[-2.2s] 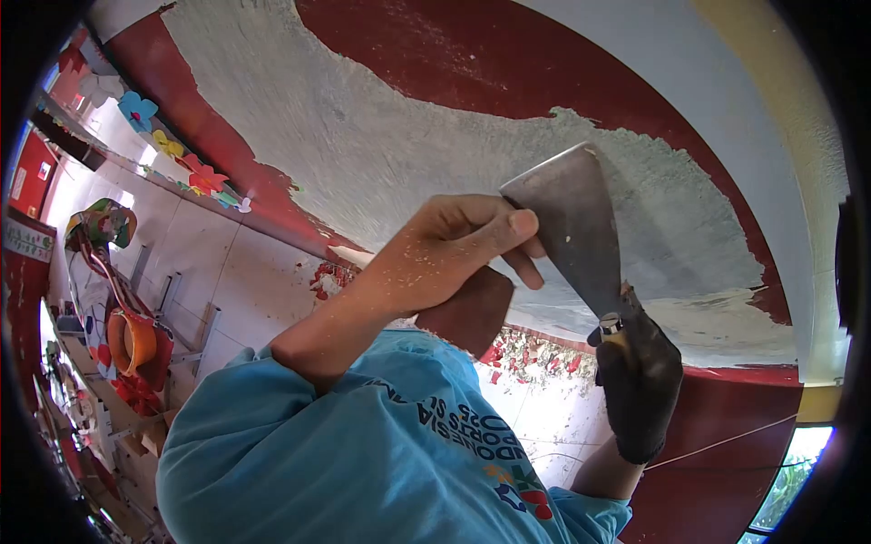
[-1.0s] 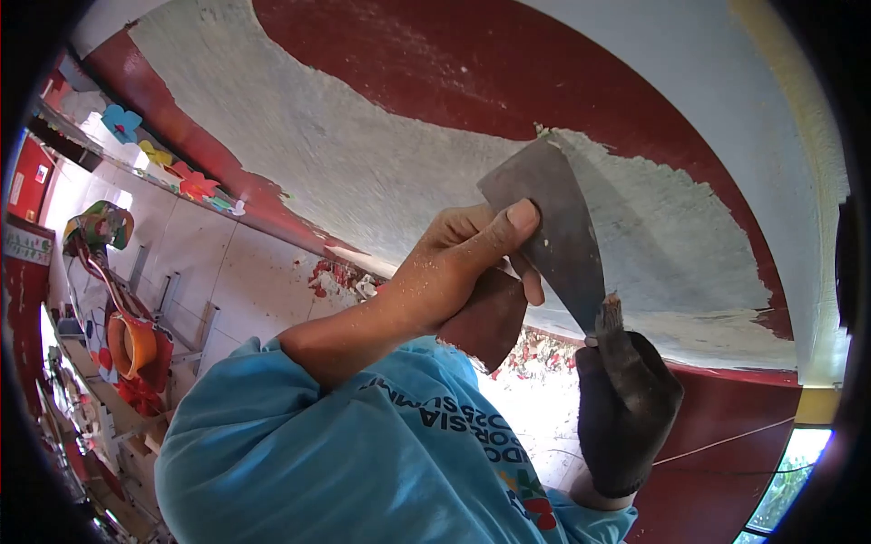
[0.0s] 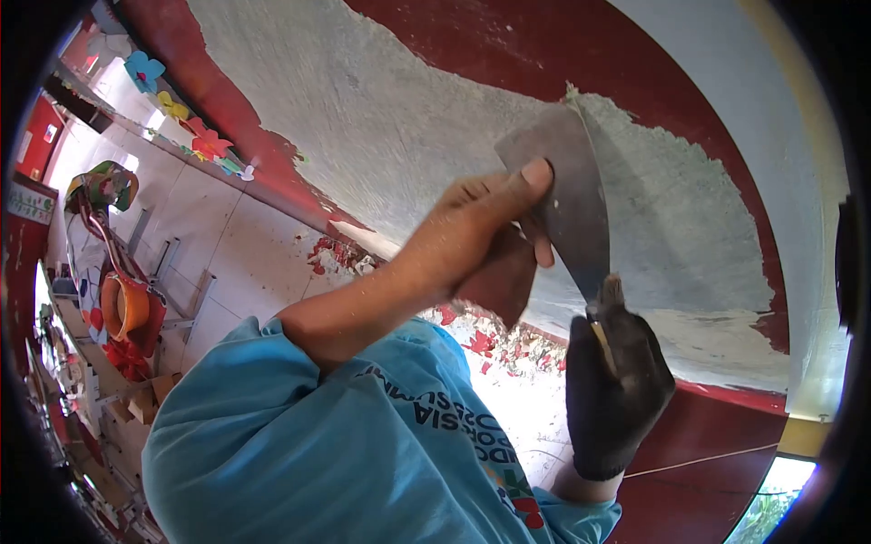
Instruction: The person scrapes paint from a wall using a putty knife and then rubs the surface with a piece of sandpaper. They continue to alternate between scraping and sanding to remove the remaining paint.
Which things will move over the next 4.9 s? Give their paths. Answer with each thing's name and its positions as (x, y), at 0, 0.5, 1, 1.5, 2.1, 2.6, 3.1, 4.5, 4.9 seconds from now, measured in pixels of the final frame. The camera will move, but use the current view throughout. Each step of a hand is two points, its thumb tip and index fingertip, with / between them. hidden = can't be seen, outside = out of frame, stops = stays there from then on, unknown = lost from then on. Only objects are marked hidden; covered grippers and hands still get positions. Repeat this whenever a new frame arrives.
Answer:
metal putty knife: (577, 230) (571, 234) (574, 224) (576, 235) (580, 237) (565, 230) (569, 245) (511, 211) (516, 228)
reddish-brown sandpaper piece: (501, 279) (501, 281) (498, 275) (497, 285) (509, 291) (489, 277) (495, 292) (444, 255) (448, 265)
left hand: (536, 159)/(556, 225) (534, 166)/(549, 233) (537, 152)/(544, 222) (539, 165)/(540, 243) (540, 171)/(551, 249) (516, 159)/(528, 233) (524, 165)/(535, 243) (477, 137)/(485, 208) (494, 164)/(487, 214)
right hand: (579, 339)/(605, 291) (574, 330)/(601, 279) (570, 325)/(598, 282) (582, 333)/(603, 298) (587, 335)/(606, 303) (575, 323)/(596, 283) (580, 323)/(601, 288) (517, 295)/(532, 269) (498, 310)/(507, 275)

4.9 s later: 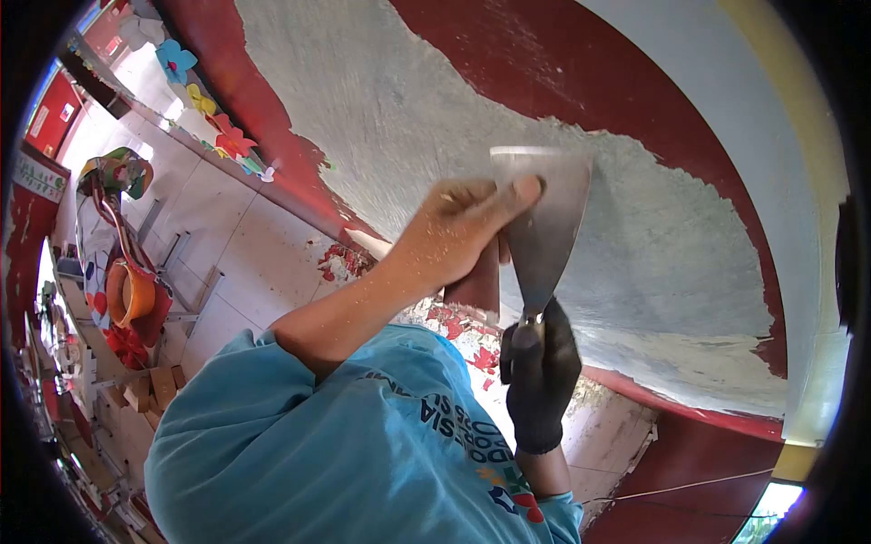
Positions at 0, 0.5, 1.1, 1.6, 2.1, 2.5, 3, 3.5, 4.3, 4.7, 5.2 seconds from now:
metal putty knife: (540, 250) (519, 224) (527, 226) (534, 223) (507, 233) (489, 231) (454, 276) (522, 235) (553, 236) (364, 270) (339, 307)
reddish-brown sandpaper piece: (476, 282) (461, 261) (458, 275) (472, 270) (457, 273) (443, 267) (411, 300) (333, 285) (292, 271) (301, 285) (284, 284)
left hand: (526, 189)/(514, 235) (515, 152)/(507, 203) (523, 188)/(500, 229) (531, 188)/(510, 218) (507, 188)/(495, 216) (492, 186)/(468, 220) (449, 255)/(430, 281) (359, 241)/(359, 265) (311, 233)/(312, 252) (325, 247)/(327, 265) (321, 259)/(325, 259)
right hand: (518, 326)/(526, 293) (495, 294)/(492, 274) (514, 289)/(499, 283) (513, 282)/(501, 281) (483, 289)/(479, 277) (466, 278)/(465, 260) (449, 312)/(446, 316) (508, 280)/(494, 274) (531, 274)/(499, 257) (373, 313)/(381, 298) (344, 341)/(358, 340)

